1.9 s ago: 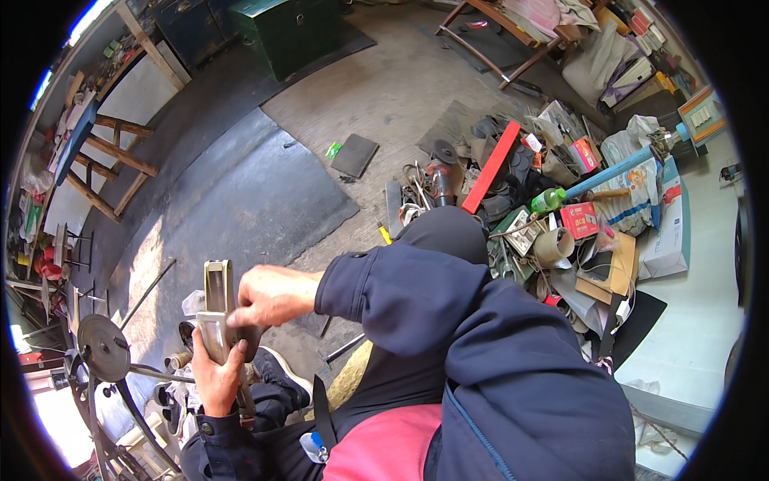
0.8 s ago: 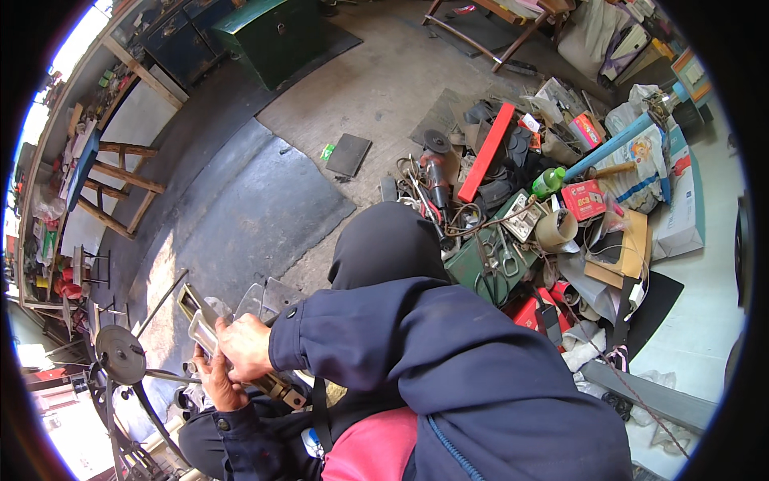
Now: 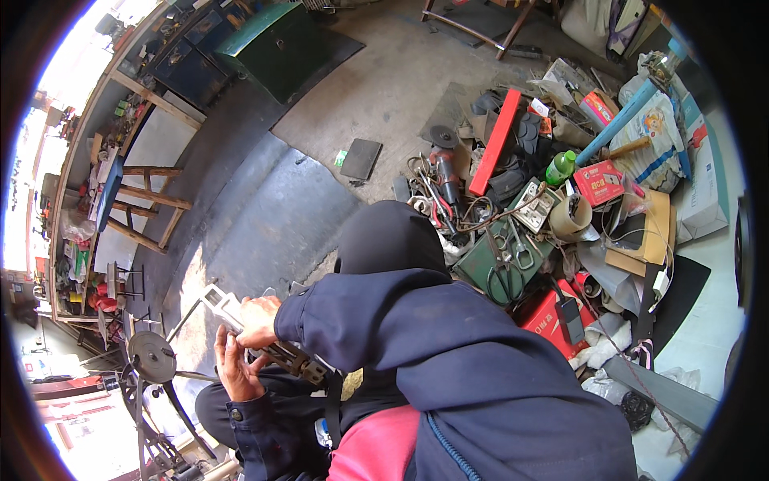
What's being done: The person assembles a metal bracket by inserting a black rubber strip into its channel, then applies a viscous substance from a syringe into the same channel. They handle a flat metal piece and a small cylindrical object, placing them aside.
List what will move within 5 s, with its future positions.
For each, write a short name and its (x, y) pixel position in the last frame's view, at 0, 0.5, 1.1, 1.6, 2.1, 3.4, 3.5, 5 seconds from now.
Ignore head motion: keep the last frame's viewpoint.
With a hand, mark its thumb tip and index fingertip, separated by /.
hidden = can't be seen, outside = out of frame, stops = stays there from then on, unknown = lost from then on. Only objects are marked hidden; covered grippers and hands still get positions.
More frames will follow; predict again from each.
olive-beige metal bracket tool: (250, 329) (222, 254) (470, 94) (484, 156) (506, 139) (526, 146) (523, 144) (474, 144)
left hand: (228, 340)/(223, 324) (174, 335)/(171, 317) (189, 330)/(195, 319) (200, 334)/(211, 332) (201, 332)/(212, 333) (197, 339)/(204, 339) (197, 339)/(202, 337) (121, 374)/(129, 358)
right hand: (240, 342)/(249, 317) (250, 227)/(260, 220) (482, 84)/(496, 85) (490, 151)/(509, 155) (509, 133)/(532, 136) (527, 153)/(554, 145) (523, 148)/(547, 136) (231, 271)/(247, 261)

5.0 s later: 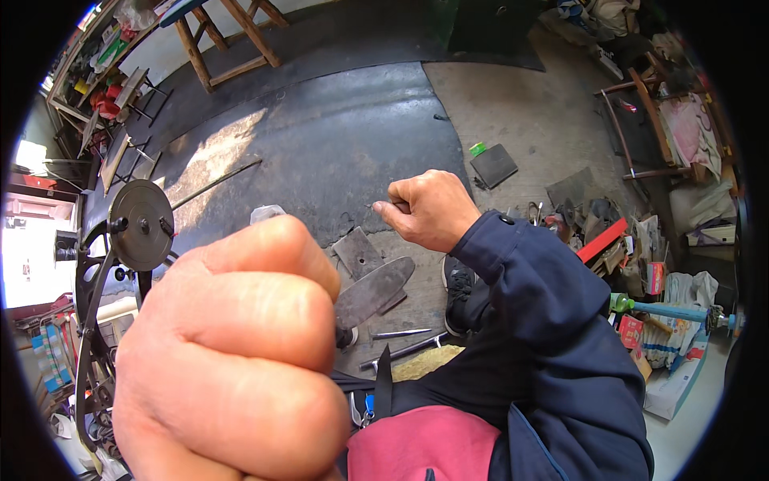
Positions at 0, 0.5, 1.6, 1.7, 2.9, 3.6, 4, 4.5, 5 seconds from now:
iron cobbler's shoe last on a stand: (373, 292) (373, 292) (373, 292) (373, 292) (373, 292) (371, 283) (369, 272) (364, 256) (383, 249)
left hand: outside/(315, 431) outside/(350, 429) (462, 459)/(447, 432) (463, 452)/(449, 425) (325, 252)/(318, 236) (349, 265)/(368, 266) (349, 253)/(357, 252) (350, 232)/(348, 232) (377, 219)/(378, 224)
right hand: (380, 205)/(407, 209) (389, 219)/(410, 220) (380, 221)/(406, 219) (383, 222)/(408, 220) (435, 193)/(417, 175) (422, 188)/(414, 169) (425, 192)/(422, 172) (434, 192)/(435, 173) (435, 213)/(435, 195)

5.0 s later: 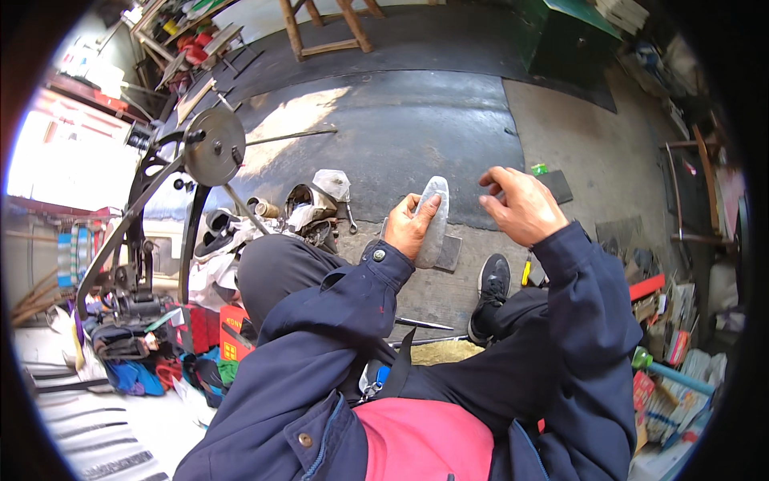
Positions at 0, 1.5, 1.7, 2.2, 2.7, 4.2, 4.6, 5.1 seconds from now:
iron cobbler's shoe last on a stand: (431, 221) (411, 230) stops
long thin steel knife: hidden hidden hidden hidden (567, 277) (553, 257) (545, 256) (534, 254)
left hand: (433, 197)/(432, 205) (279, 144)/(285, 141) (310, 157)/(312, 152) (310, 143)/(315, 135) (305, 156)/(308, 149) (372, 184)/(369, 173) (344, 197)/(342, 183) (332, 207)/(329, 192)
right hand: (486, 199)/(489, 184) (618, 164)/(614, 159) (634, 168)/(630, 163) (612, 213)/(607, 213) (501, 298)/(504, 302) (532, 290)/(531, 293) (527, 285)/(543, 288) (527, 284)/(545, 285)

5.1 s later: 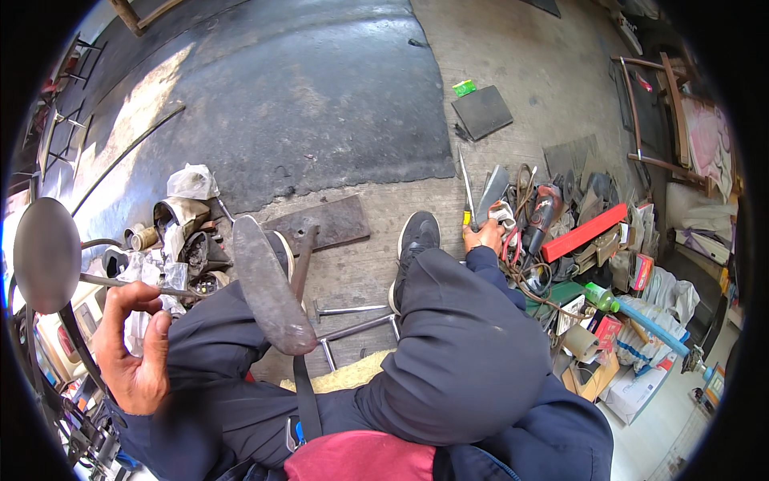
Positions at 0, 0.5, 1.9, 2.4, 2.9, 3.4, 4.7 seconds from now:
flat gray sharpening stone: (493, 194) (498, 198) (281, 324) (279, 316) (273, 309) (283, 332) (283, 328)
long thin steel knife: (467, 192) (490, 196) (313, 263) (303, 251) (297, 226) (271, 215) (276, 190)
left hand: (159, 318)/(147, 296) (183, 333)/(165, 304) (303, 320)/(332, 293) (298, 310)/(313, 301) (261, 294)/(299, 283) (272, 309)/(303, 295) (256, 308)/(297, 291)
right hand: (464, 227)/(486, 225) (478, 224)/(491, 224) (353, 328)/(348, 319) (362, 307)/(360, 292) (371, 283)/(376, 261) (356, 267)/(373, 254) (363, 252)/(382, 242)

